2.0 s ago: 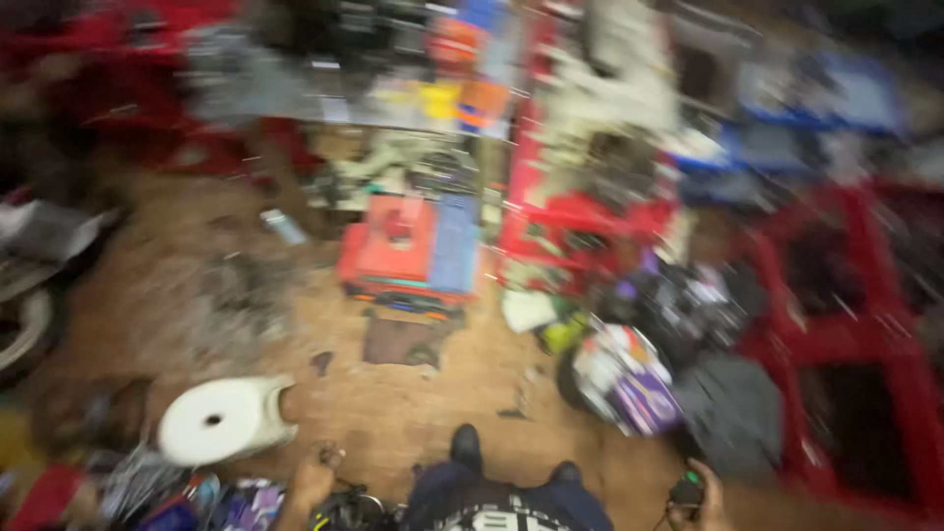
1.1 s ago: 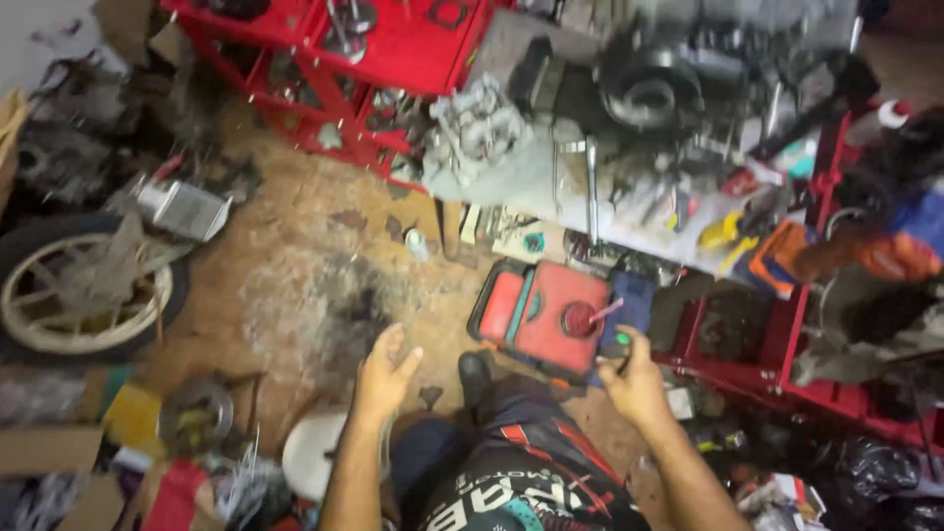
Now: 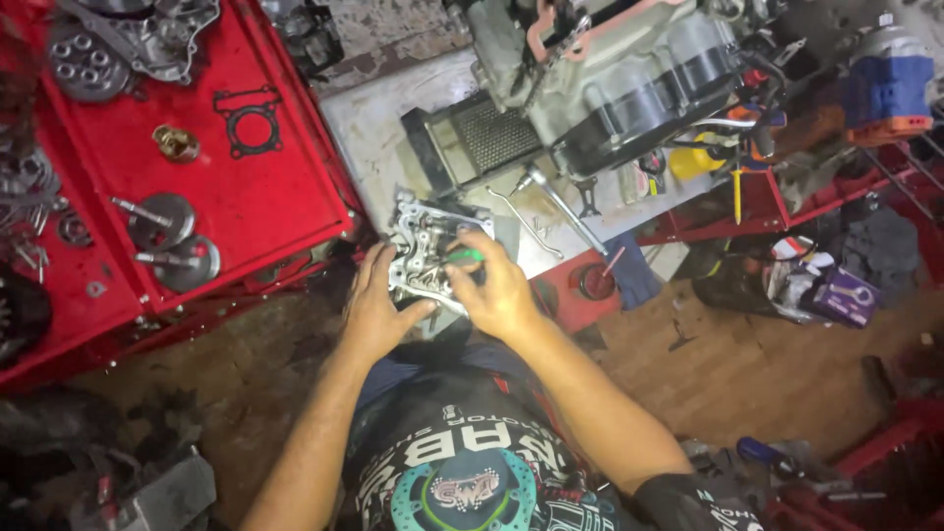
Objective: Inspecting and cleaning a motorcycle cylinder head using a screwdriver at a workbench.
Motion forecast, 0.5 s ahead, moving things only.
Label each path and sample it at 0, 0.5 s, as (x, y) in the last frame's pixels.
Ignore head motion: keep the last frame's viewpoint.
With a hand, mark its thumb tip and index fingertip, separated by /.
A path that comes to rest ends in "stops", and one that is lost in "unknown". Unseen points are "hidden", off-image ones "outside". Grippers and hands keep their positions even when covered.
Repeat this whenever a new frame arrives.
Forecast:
green and black screwdriver: (460, 258) (440, 254)
left hand: (430, 307)/(395, 248) (431, 291)/(413, 231)
right hand: (451, 272)/(462, 237) (436, 263)/(444, 226)

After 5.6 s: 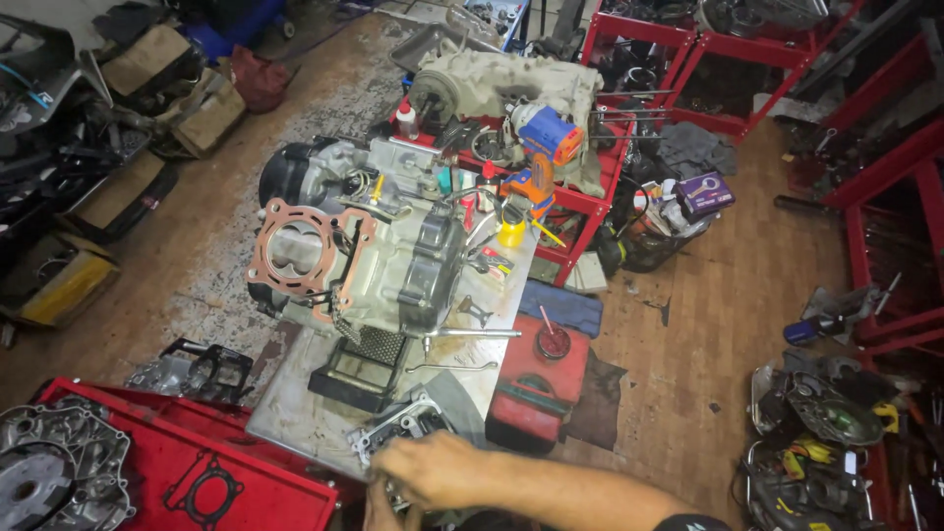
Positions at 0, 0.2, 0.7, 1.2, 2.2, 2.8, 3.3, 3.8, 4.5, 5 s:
green and black screwdriver: hidden (407, 462) (413, 449) (419, 435) (407, 447) (392, 475) (378, 501) (394, 477) (414, 448) (410, 462)
silver motorcycle cylinder head: hidden (399, 444) (414, 463) (411, 446) (406, 449) (415, 442) (410, 441) (414, 441) (412, 449) (407, 446)
right hand: (401, 487)/(377, 468) (411, 477)/(398, 456) (403, 481)/(387, 457) (407, 459)/(409, 432) (403, 466)/(400, 449) (383, 489)/(382, 482) (386, 493)/(369, 486) (385, 493)/(379, 492) (413, 472)/(408, 454) (411, 467)/(422, 458)

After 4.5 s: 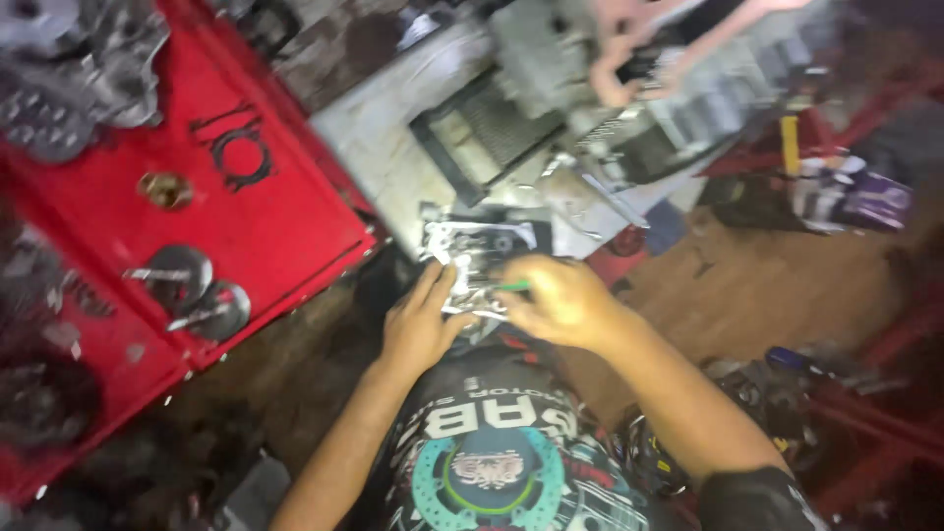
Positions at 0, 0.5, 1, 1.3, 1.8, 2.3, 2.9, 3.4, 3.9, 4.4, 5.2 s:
green and black screwdriver: (509, 288) (499, 300) (498, 288) (497, 280) (496, 267) (457, 281) (411, 299) (417, 299) (429, 272) (541, 218) (493, 314)
left hand: (473, 319)/(451, 269) (473, 316)/(453, 265) (473, 315)/(453, 273) (471, 316)/(450, 277) (475, 317)/(452, 267) (473, 316)/(450, 273) (474, 307)/(441, 292) (485, 307)/(443, 298) (489, 317)/(441, 287) (459, 313)/(454, 267) (442, 311)/(421, 290)
right hand: (494, 309)/(500, 290) (496, 305)/(515, 307) (469, 307)/(480, 303) (473, 306)/(476, 303) (490, 280)/(490, 258) (457, 297)/(449, 286) (430, 306)/(426, 294) (434, 318)/(411, 295) (439, 304)/(421, 269) (533, 224)/(520, 230) (495, 315)/(500, 298)

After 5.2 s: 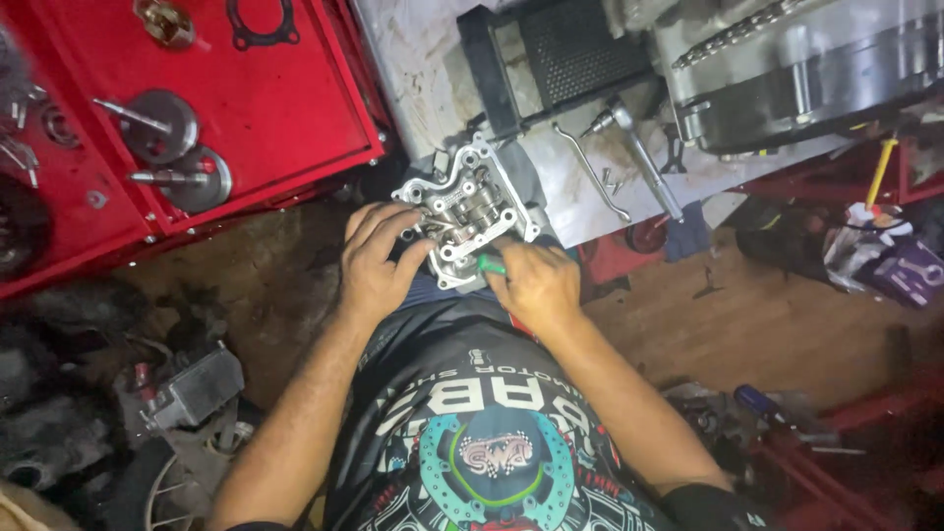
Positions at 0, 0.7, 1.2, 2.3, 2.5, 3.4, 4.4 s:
green and black screwdriver: (491, 265) (514, 171) (451, 175) (441, 174) (429, 158) (490, 175) (459, 230)
silver motorcycle cylinder head: (469, 215) (447, 208) (440, 203) (446, 209) (442, 213) (456, 208) (451, 202)
left hand: (437, 244)/(421, 214) (436, 237)/(420, 204) (462, 257)/(423, 201) (465, 258)/(426, 203) (464, 255)/(428, 201) (475, 257)/(432, 204) (472, 253)/(429, 202)
right hand: (492, 267)/(504, 249) (533, 169)/(512, 166) (464, 140)/(448, 186) (448, 126)/(439, 178) (424, 112)/(424, 166) (499, 135)/(482, 182) (468, 216)/(457, 245)

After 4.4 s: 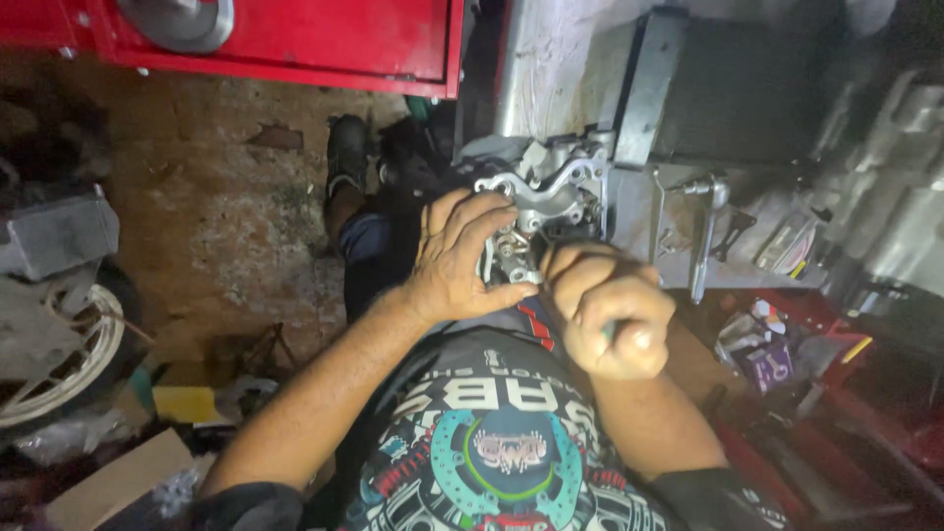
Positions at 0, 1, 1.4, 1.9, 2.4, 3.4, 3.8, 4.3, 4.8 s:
green and black screwdriver: (608, 326) (619, 306) (578, 229) (575, 250) (541, 312) (575, 344) (581, 323) (526, 216) (466, 97)
silver motorcycle cylinder head: (538, 226) (534, 233) (518, 240) (517, 250) (543, 231) (560, 247) (576, 264) (532, 226) (532, 226)
metal rocker arm: (512, 245) (512, 245) (512, 245) (512, 245) (512, 245) (533, 261) (548, 277) (345, 54) (331, 45)
left hand: (535, 292)/(515, 215) (533, 297)/(514, 218) (535, 295)/(513, 218) (535, 295)/(510, 221) (516, 293)/(515, 220) (525, 268)/(534, 239) (559, 284)/(567, 252) (346, 77)/(338, 21) (307, 55)/(308, 15)
right hand: (647, 332)/(584, 329) (656, 282)/(593, 298) (595, 209)/(548, 251) (639, 219)/(574, 264) (529, 296)/(542, 289) (574, 337)/(575, 340) (577, 315)/(580, 317) (533, 225)/(553, 227) (408, 82)/(408, 92)

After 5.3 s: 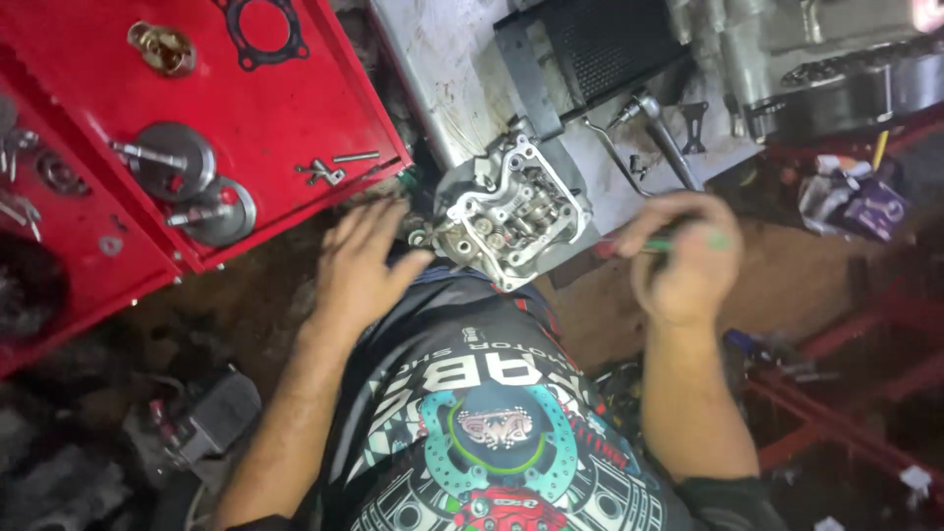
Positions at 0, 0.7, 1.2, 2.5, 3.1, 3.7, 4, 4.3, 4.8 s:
green and black screwdriver: (671, 245) (550, 239) (520, 216) (557, 264) (545, 264) (547, 266) (551, 268) (552, 273) (619, 291)
silver motorcycle cylinder head: (506, 214) (521, 225) (522, 230) (557, 218) (538, 216) (542, 215) (546, 215) (548, 221) (553, 214)
left hand: (424, 256)/(402, 202) (542, 255)/(501, 187) (544, 252)/(503, 194) (533, 230)/(552, 165) (494, 236)/(487, 220) (512, 248)/(491, 224) (513, 248)/(495, 217) (501, 238)/(490, 221) (504, 235)/(493, 221)
right hand: (652, 243)/(614, 214) (516, 260)/(531, 227) (482, 224)/(515, 211) (540, 266)/(557, 245) (529, 263)/(555, 249) (532, 267)/(555, 238) (536, 268)/(555, 241) (533, 267)/(552, 243) (537, 269)/(557, 233)

